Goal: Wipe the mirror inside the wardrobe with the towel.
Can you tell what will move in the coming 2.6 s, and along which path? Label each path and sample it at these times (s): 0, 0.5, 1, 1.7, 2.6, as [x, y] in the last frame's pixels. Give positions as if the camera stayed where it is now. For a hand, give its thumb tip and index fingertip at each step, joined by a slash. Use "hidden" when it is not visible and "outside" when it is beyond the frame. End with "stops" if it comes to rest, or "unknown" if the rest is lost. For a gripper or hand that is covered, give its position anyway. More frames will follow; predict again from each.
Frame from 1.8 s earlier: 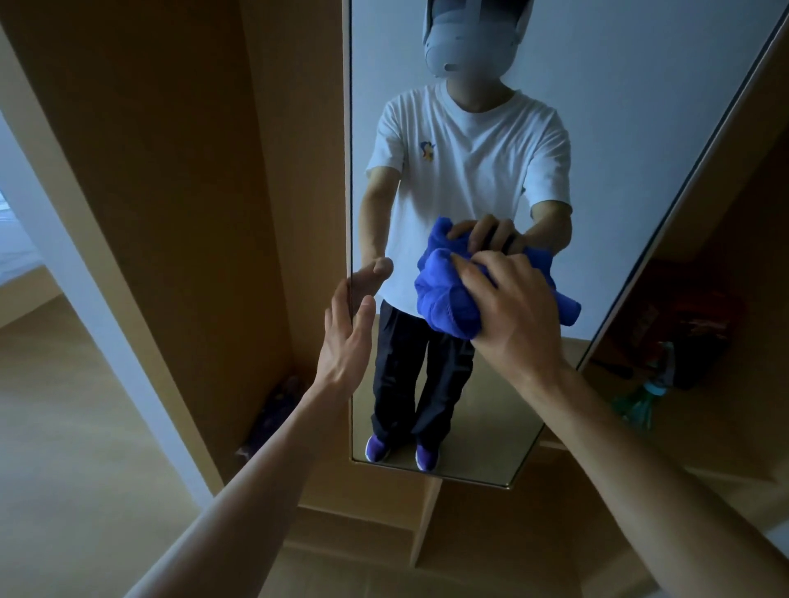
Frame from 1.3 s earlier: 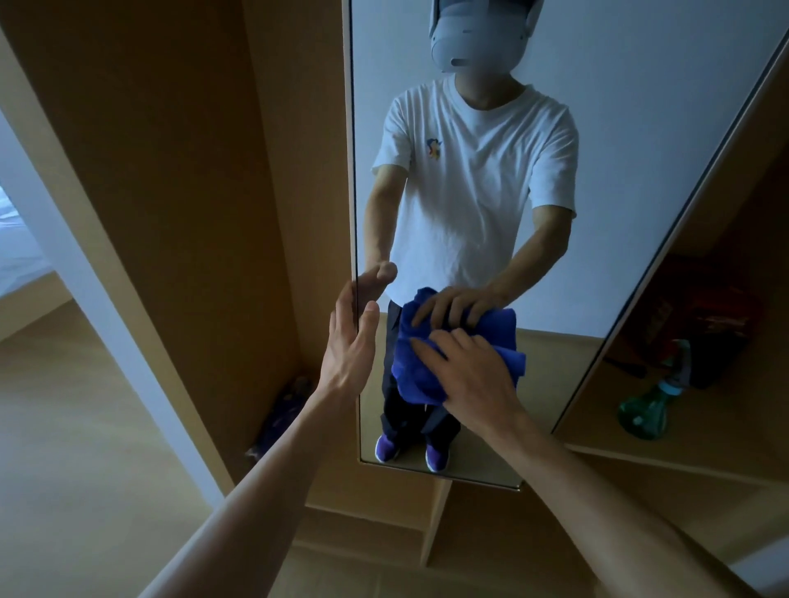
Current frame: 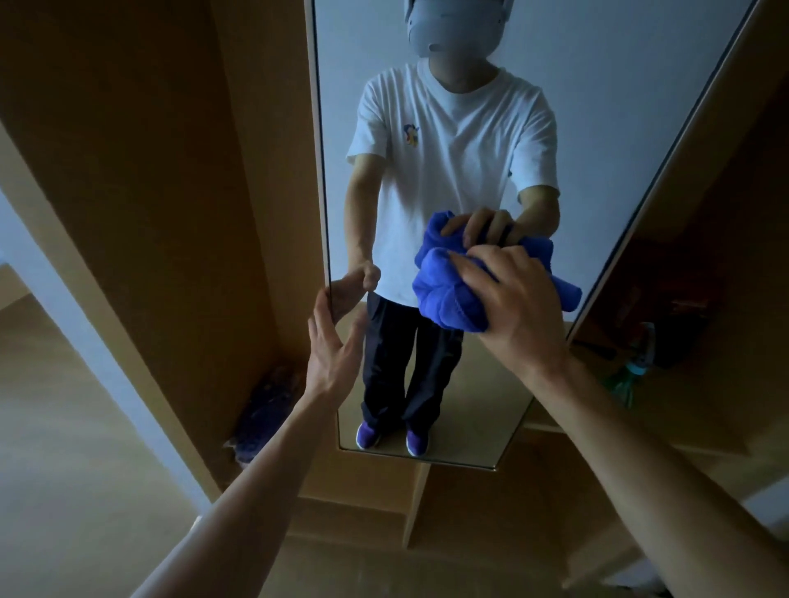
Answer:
blue towel: [461, 293] [455, 380] [486, 304] [496, 338] [538, 337]
left hand: [362, 309]/[326, 284] [365, 316]/[326, 285] [370, 323]/[322, 290] [372, 323]/[321, 293] [383, 331]/[325, 298]
right hand: [466, 282]/[456, 251] [453, 390]/[434, 353] [487, 296]/[480, 260] [495, 337]/[488, 299] [533, 336]/[522, 302]

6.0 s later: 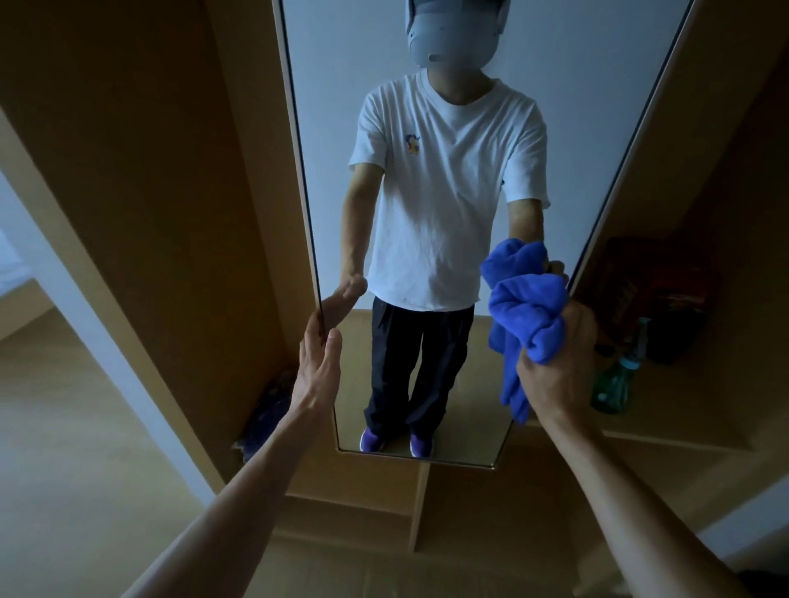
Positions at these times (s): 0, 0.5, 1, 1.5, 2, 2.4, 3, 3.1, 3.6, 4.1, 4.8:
blue towel: [528, 321] [525, 322] [460, 336] [375, 349] [354, 355] [362, 351] [368, 353] [366, 357] [358, 414] [378, 355] [362, 409]
left hand: [339, 326]/[321, 304] [347, 365]/[319, 307] [333, 380]/[320, 312] [324, 381]/[328, 335] [315, 358]/[327, 336] [316, 368]/[330, 338] [311, 368]/[334, 370] [311, 372]/[338, 370] [316, 379]/[344, 382] [315, 390]/[329, 352] [315, 391]/[332, 360]
right hand: [528, 326]/[548, 311] [533, 335]/[552, 317] [462, 345]/[478, 309] [377, 356]/[372, 315] [351, 357]/[347, 323] [356, 350]/[353, 328] [353, 351]/[346, 339] [352, 355]/[345, 344] [357, 411]/[341, 401] [370, 348]/[365, 346] [366, 407]/[348, 393]

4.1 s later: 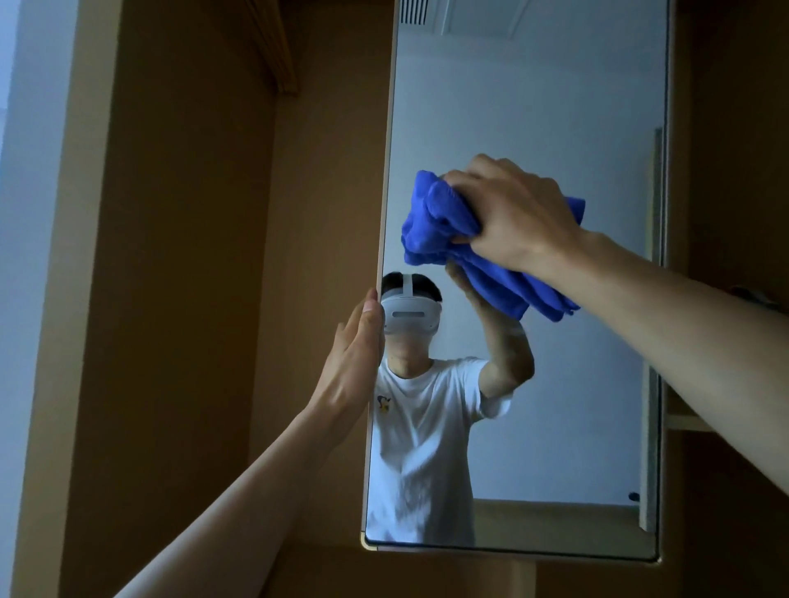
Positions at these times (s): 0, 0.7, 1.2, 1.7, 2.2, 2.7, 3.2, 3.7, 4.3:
blue towel: [466, 234] [429, 374] [522, 248] [494, 418] [564, 261] [526, 334] [540, 295] [519, 394] [593, 323]
left hand: [372, 293]/[380, 289] [370, 300]/[387, 291] [391, 304]/[370, 287] [424, 339]/[371, 300] [438, 352]/[372, 304] [441, 356]/[374, 306] [444, 358]/[375, 310] [443, 359]/[380, 307] [455, 362]/[392, 312]
right hand: [455, 228]/[452, 212] [435, 374]/[410, 337] [525, 232]/[514, 214] [513, 428]/[483, 393] [562, 248]/[554, 218] [537, 344]/[519, 315] [540, 284]/[536, 266] [537, 391]/[506, 367] [578, 317]/[578, 282]

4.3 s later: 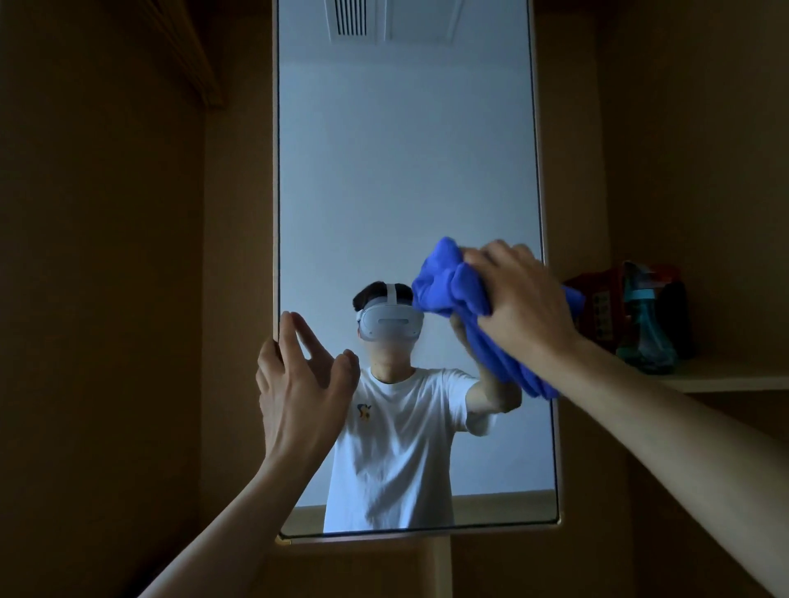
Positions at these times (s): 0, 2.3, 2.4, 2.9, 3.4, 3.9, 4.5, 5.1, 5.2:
blue towel: [476, 303] [289, 336] [297, 336] [506, 327] [446, 336] [291, 366] [458, 372] [502, 384] [467, 390]
left hand: [347, 352]/[286, 309] [282, 339]/[291, 328] [285, 345]/[292, 330] [297, 342]/[270, 310] [301, 337]/[274, 309] [249, 341]/[299, 348] [279, 349]/[268, 319] [269, 360]/[268, 340] [266, 370]/[267, 349]
right hand: [462, 299]/[460, 267] [311, 314]/[315, 299] [315, 320]/[321, 296] [501, 313]/[526, 292] [438, 327]/[466, 297] [307, 352]/[322, 329] [455, 366]/[467, 330] [492, 372]/[524, 355] [464, 379]/[491, 359]

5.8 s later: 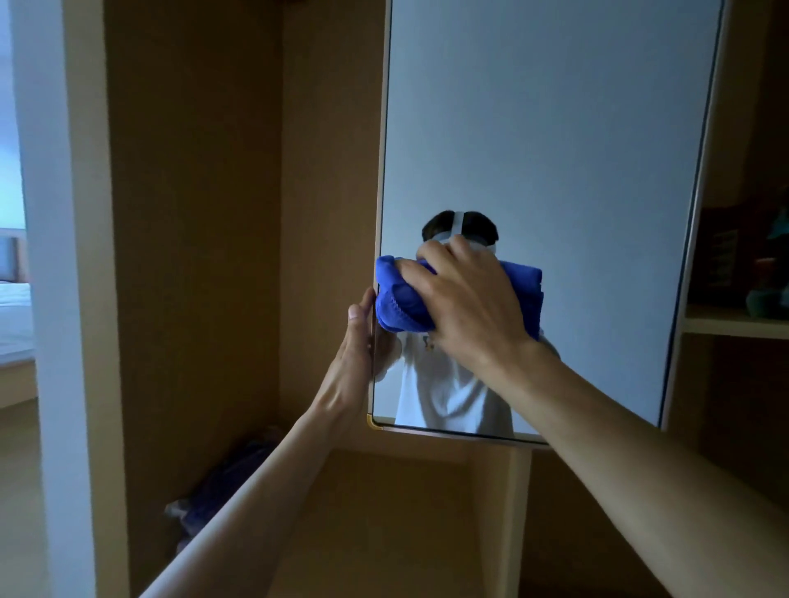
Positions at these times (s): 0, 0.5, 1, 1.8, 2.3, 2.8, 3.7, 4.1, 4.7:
blue towel: [422, 298] [410, 411] [430, 321] [427, 433] [482, 326] [482, 447] [531, 433] [557, 393] [588, 430]
left hand: [356, 302]/[384, 296] [354, 304]/[372, 289] [357, 310]/[369, 293] [377, 337]/[371, 302] [383, 339]/[371, 303] [408, 357]/[370, 311] [426, 368]/[368, 325] [431, 374]/[368, 328] [429, 375]/[368, 329]
right hand: [427, 299]/[410, 269] [394, 422]/[385, 372] [443, 322]/[428, 286] [437, 437]/[413, 391] [499, 325]/[483, 292] [492, 449]/[461, 407] [538, 424]/[514, 391] [570, 396]/[545, 351] [595, 423]/[579, 386]

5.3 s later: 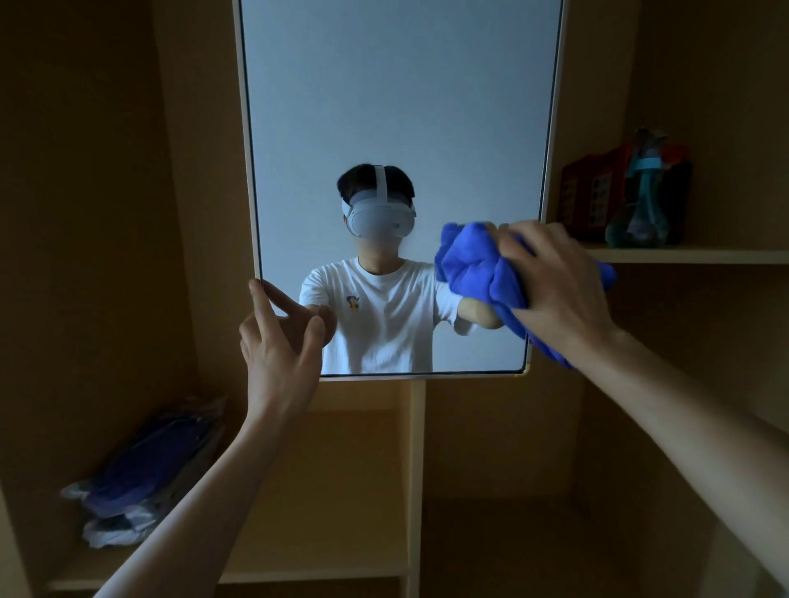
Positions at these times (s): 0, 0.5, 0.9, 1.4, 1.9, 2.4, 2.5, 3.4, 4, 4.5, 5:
blue towel: [501, 276] [462, 362] [489, 314] [503, 311] [373, 318] [277, 339] [301, 348] [488, 315] [316, 320] [307, 329] [323, 177]
left hand: [317, 319]/[251, 278] [318, 322]/[252, 277] [315, 323]/[252, 280] [317, 326]/[253, 279] [277, 310]/[255, 277] [242, 306]/[281, 306] [241, 308]/[266, 291] [271, 319]/[254, 284] [242, 304]/[257, 283] [231, 272]/[269, 262] [243, 101]/[272, 114]
right hand: [505, 277]/[500, 247] [455, 372]/[472, 335] [487, 317]/[503, 294] [499, 302]/[518, 314] [373, 324]/[400, 290] [286, 329]/[301, 292] [310, 346]/[326, 306] [485, 306]/[504, 317] [323, 324]/[342, 293] [292, 320]/[305, 287] [318, 186]/[328, 155]

